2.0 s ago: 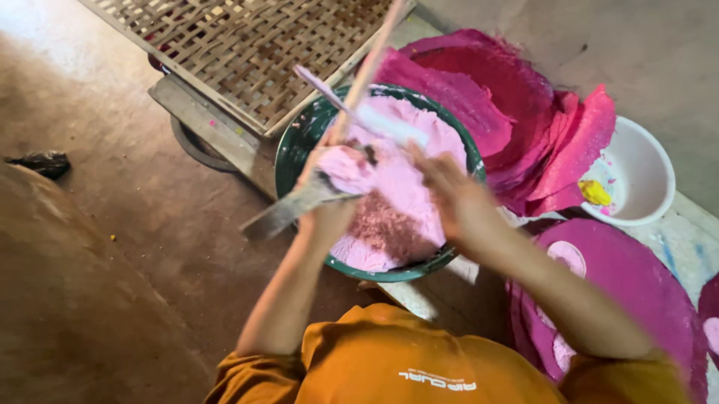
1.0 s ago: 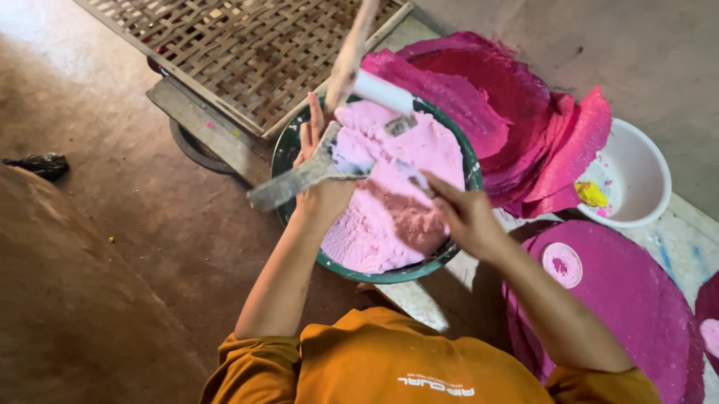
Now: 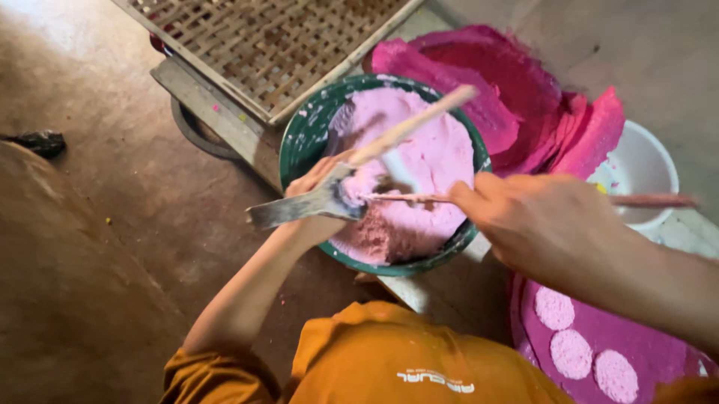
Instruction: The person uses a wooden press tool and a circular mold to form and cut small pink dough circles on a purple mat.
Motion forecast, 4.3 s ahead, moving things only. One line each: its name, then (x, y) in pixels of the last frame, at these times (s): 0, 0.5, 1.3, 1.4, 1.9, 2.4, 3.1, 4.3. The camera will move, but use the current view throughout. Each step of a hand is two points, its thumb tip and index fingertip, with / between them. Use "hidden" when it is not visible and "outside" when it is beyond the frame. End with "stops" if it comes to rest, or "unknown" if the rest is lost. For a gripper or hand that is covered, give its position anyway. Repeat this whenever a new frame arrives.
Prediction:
wooden hinged dough press: (340, 189) (335, 185) (320, 138) (324, 139) (302, 102) (546, 272) (654, 320) (660, 255)
thin wooden spatula stick: (494, 200) (494, 196) (406, 214) (425, 199) (410, 219) (402, 220) (392, 221) (392, 221)
left hand: (366, 197)/(354, 156) (361, 184)/(348, 144) (342, 139)/(324, 110) (352, 143)/(329, 114) (331, 120)/(319, 103) (521, 297)/(536, 264) (646, 349)/(644, 326) (627, 159)/(662, 171)
right hand: (499, 215)/(480, 200) (500, 213)/(482, 197) (420, 229)/(403, 192) (436, 215)/(422, 180) (418, 235)/(402, 193) outside/(716, 195) (716, 367)/(664, 310) (693, 302)/(641, 324)

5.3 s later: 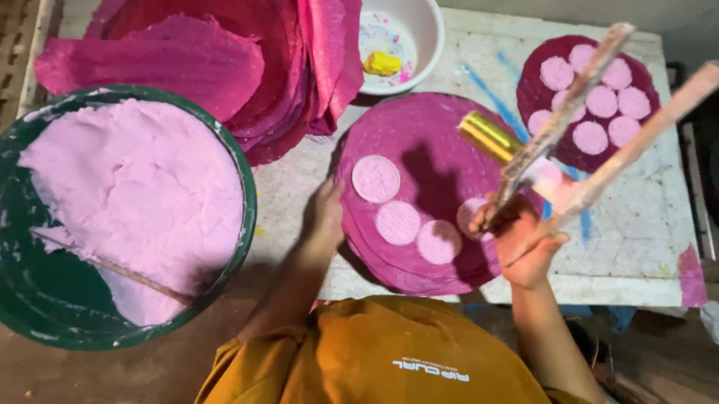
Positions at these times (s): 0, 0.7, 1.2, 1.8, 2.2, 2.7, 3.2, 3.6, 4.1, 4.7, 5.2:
wooden hinged dough press: (545, 180) (576, 204) (575, 200) (437, 178) (403, 170) (397, 157) (407, 152) (399, 147) (483, 149) (493, 150) (393, 126)
white ring mold: (375, 178) (422, 219) (391, 179) (374, 177) (374, 177) (374, 177) (374, 177) (374, 177) (389, 192) (386, 150) (378, 156)
round purple mat: (433, 193) (439, 169) (438, 181) stops
left hand: (341, 180)/(344, 169) (421, 253)/(418, 180) (401, 211)/(376, 143) (331, 118)/(373, 98) (307, 126)/(321, 126) (308, 103)/(324, 109) (325, 101)/(338, 105) (316, 92)/(338, 93) (393, 222)/(386, 158) (399, 140)/(369, 89) (283, 77)/(320, 90)
right hand: (572, 243)/(492, 200) (591, 276)/(526, 217) (588, 273)/(529, 219) (482, 186)/(464, 225) (441, 180)/(460, 226) (431, 173)/(438, 190) (443, 166)/(459, 197) (433, 165)/(440, 185) (531, 196)/(484, 198) (532, 195)/(489, 209) (430, 134)/(447, 166)

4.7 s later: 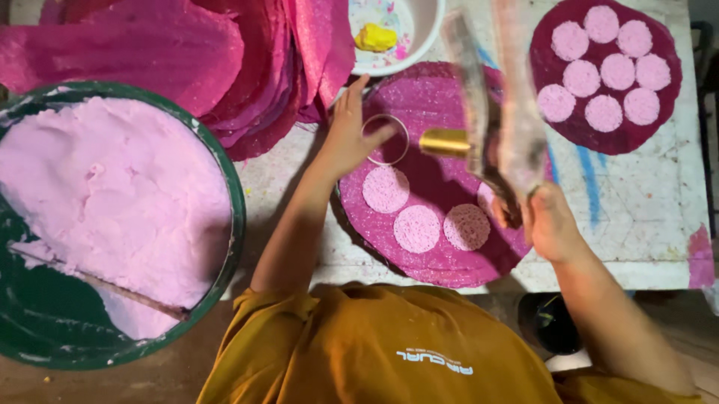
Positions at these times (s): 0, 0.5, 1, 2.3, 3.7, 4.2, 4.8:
wooden hinged dough press: (503, 140) (391, 115) (403, 109) outside outside outside outside
thin wooden spatula stick: (112, 287) (112, 287) (112, 287) (112, 287) (76, 213) (98, 215) (130, 217)
left hand: (399, 128)/(365, 71) (266, 64)/(308, 77) (293, 69)/(323, 80) outside outside outside outside
right hand: (545, 193)/(497, 203) (433, 123)/(452, 155) (436, 119)/(459, 136) outside (40, 228)/(63, 219) (156, 271)/(101, 276) (129, 247)/(117, 229)

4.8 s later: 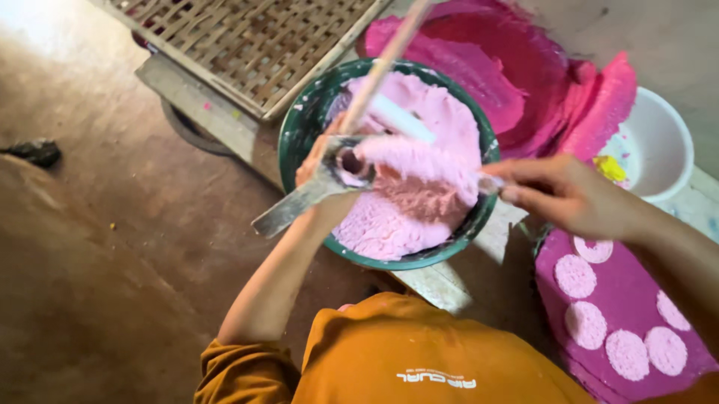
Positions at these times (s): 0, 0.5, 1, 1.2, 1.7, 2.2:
wooden hinged dough press: (343, 163) (380, 186) (376, 186) (385, 189) (384, 184) (371, 167)
thin wooden spatula stick: (477, 181) (506, 195) (567, 153) (517, 190) (517, 195) (526, 170)
left hand: (369, 158)/(350, 123) (409, 205)/(401, 150) (409, 195)/(406, 175) (415, 203)/(404, 154) (402, 193)/(400, 141) (394, 168)/(375, 114)
right hand: (504, 200)/(482, 183) (445, 193)/(436, 178) (512, 185)/(489, 179) (443, 206)/(439, 193) (443, 204)/(442, 192) (453, 184)/(449, 175)

